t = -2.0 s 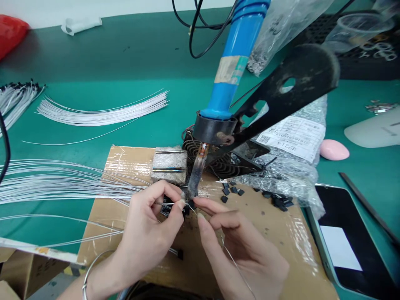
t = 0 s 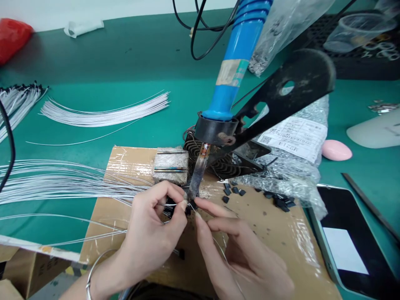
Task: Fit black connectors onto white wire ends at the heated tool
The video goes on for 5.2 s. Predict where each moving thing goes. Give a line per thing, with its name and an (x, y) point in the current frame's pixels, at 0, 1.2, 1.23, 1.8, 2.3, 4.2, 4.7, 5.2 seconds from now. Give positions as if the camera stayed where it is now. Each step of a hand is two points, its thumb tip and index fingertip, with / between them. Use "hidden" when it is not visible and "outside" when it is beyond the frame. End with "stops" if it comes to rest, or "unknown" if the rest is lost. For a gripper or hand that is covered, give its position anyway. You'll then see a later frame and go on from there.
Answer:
small set of white wires: hidden hidden hidden hidden hidden (120, 115) (101, 116) (90, 122)
left hand: (183, 202)/(188, 210) (183, 202)/(188, 213) (183, 202)/(188, 213) (183, 202)/(187, 212) (182, 201)/(187, 212) (138, 124)/(137, 115) (111, 108)/(115, 112) (101, 109)/(108, 113)
right hand: (197, 219)/(200, 231) (197, 217)/(198, 226) (197, 217)/(198, 225) (197, 215)/(198, 226) (198, 216)/(199, 227) (295, 221)/(269, 217) unknown

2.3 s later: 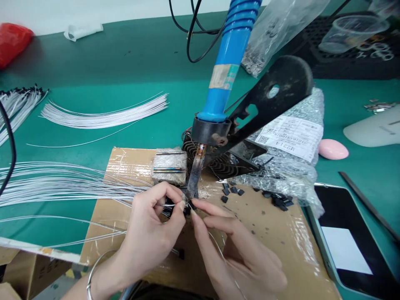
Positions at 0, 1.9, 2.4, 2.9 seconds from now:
small set of white wires: hidden (120, 117) (101, 118) (90, 124)
left hand: (180, 201)/(185, 212) (138, 126)/(136, 116) (111, 111)/(114, 114) (101, 112)/(107, 115)
right hand: (197, 216)/(198, 226) (293, 219)/(268, 217) unknown

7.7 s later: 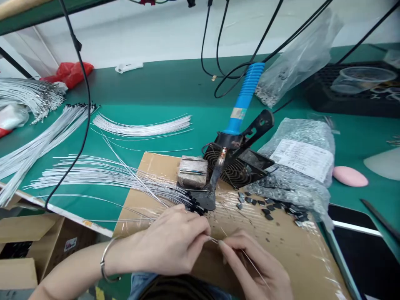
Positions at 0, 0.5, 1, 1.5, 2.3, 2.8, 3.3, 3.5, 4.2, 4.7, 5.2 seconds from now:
thin silver solder wire: (248, 258) (243, 245) (244, 235) (242, 239) (242, 234) (242, 232) (241, 234) (241, 233) (242, 235) (240, 234) (242, 230)
small set of white wires: (156, 198) (156, 198) (153, 192) (153, 193) (153, 194) (152, 194) (151, 195) stops
left hand: (202, 235)/(204, 244) (208, 223)/(209, 233) (203, 212)/(204, 224) (202, 213)/(201, 225) (204, 214)/(203, 224) (203, 215)/(202, 227) (203, 214)/(200, 227) (201, 214)/(201, 225) (199, 211)/(199, 221) (199, 212)/(201, 223) (201, 216)/(204, 228)
right hand: (220, 241)/(221, 259) (214, 222)/(213, 237) (223, 215)/(213, 217) (210, 215)/(208, 227) (214, 214)/(206, 220) (213, 215)/(209, 227) (213, 213)/(207, 224) (215, 213)/(208, 224) (217, 213)/(206, 211) (211, 213)/(204, 218) (213, 213)/(208, 227)

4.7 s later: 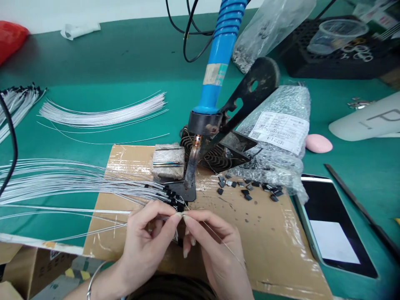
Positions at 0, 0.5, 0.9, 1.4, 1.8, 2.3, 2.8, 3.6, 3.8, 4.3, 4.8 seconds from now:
thin silver solder wire: (219, 238) (221, 232) (221, 232) (222, 239) (231, 240) (249, 243) (242, 235) (220, 235) (220, 235) (221, 238) (222, 242)
small set of white wires: (109, 211) (111, 209) (111, 209) (112, 210) (109, 211) (109, 211) (110, 209) (112, 206) (113, 206) (114, 204) (113, 197)
small black connector: hidden hidden hidden hidden hidden hidden (207, 211) (187, 213) (188, 212) (191, 216) (185, 202)
left hand: (176, 214)/(178, 226) (178, 218)/(182, 230) (177, 215)/(179, 225) (176, 214)/(180, 225) (173, 210)/(176, 218) (173, 211)/(177, 216) (174, 209)/(176, 217) (179, 214)/(181, 223) (181, 213)/(181, 224) (182, 213)/(182, 222) (182, 201)/(180, 208)
right hand: (187, 217)/(181, 220) (188, 218)/(186, 230) (192, 218)/(184, 223) (192, 216)/(184, 224) (198, 212)/(195, 203) (224, 193)/(221, 194) (209, 204)/(204, 204) (190, 211)/(184, 213) (192, 211)/(185, 211) (212, 209)/(192, 200) (207, 213)/(209, 234)

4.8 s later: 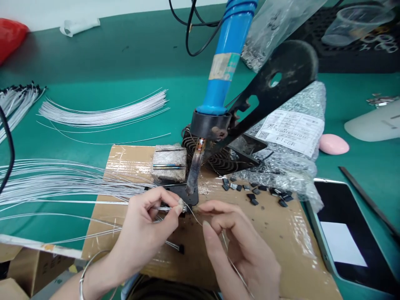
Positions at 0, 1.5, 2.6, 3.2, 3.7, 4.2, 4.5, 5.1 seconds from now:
thin silver solder wire: (226, 254) (232, 245) (231, 247) (229, 248) (228, 248) (226, 249) stops
small set of white wires: (109, 203) (114, 192) stops
small black connector: (186, 208) (191, 197) stops
left hand: (183, 207)/(181, 215) (184, 194)/(185, 200) (183, 195)/(184, 201) stops
right hand: (210, 221)/(212, 244) (206, 210)/(211, 232) (204, 211)/(208, 231) (203, 212)/(207, 230) (202, 213)/(207, 231) (199, 215)/(203, 228) (201, 216)/(205, 232) (197, 216)/(203, 228)

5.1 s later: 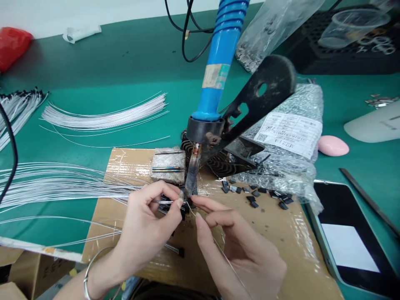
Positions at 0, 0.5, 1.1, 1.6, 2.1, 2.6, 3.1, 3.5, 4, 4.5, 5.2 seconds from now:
thin silver solder wire: (224, 254) (224, 255) (223, 256) (224, 255) (224, 256) (290, 261) (282, 249) (286, 248) (286, 247) (261, 259) (217, 279)
small set of white wires: (112, 197) (112, 197) (112, 197) (112, 197) (112, 197) (96, 196) hidden hidden hidden hidden hidden
small black connector: (189, 202) (189, 202) (188, 203) (189, 203) (188, 204) (174, 202) hidden hidden hidden hidden hidden
small set of white wires: hidden hidden hidden hidden hidden hidden hidden (130, 116) (114, 111) (111, 219) (108, 216)
left hand: (181, 199)/(184, 207) (179, 199)/(184, 209) (179, 199)/(182, 208) (179, 200)/(184, 208) (179, 200)/(183, 209) (162, 200)/(167, 208) (133, 141)/(139, 136) (147, 126)/(146, 123) (122, 107)/(122, 111) (121, 226)/(111, 235) (172, 247)/(181, 238)
right hand: (196, 219)/(201, 231) (196, 219)/(200, 232) (196, 218)/(200, 229) (197, 217)/(199, 228) (197, 216)/(199, 228) (253, 208)/(256, 220) (254, 209)/(259, 221) (253, 208)/(259, 215) (253, 208)/(261, 215) (251, 246)/(234, 255) (192, 247)/(191, 268)

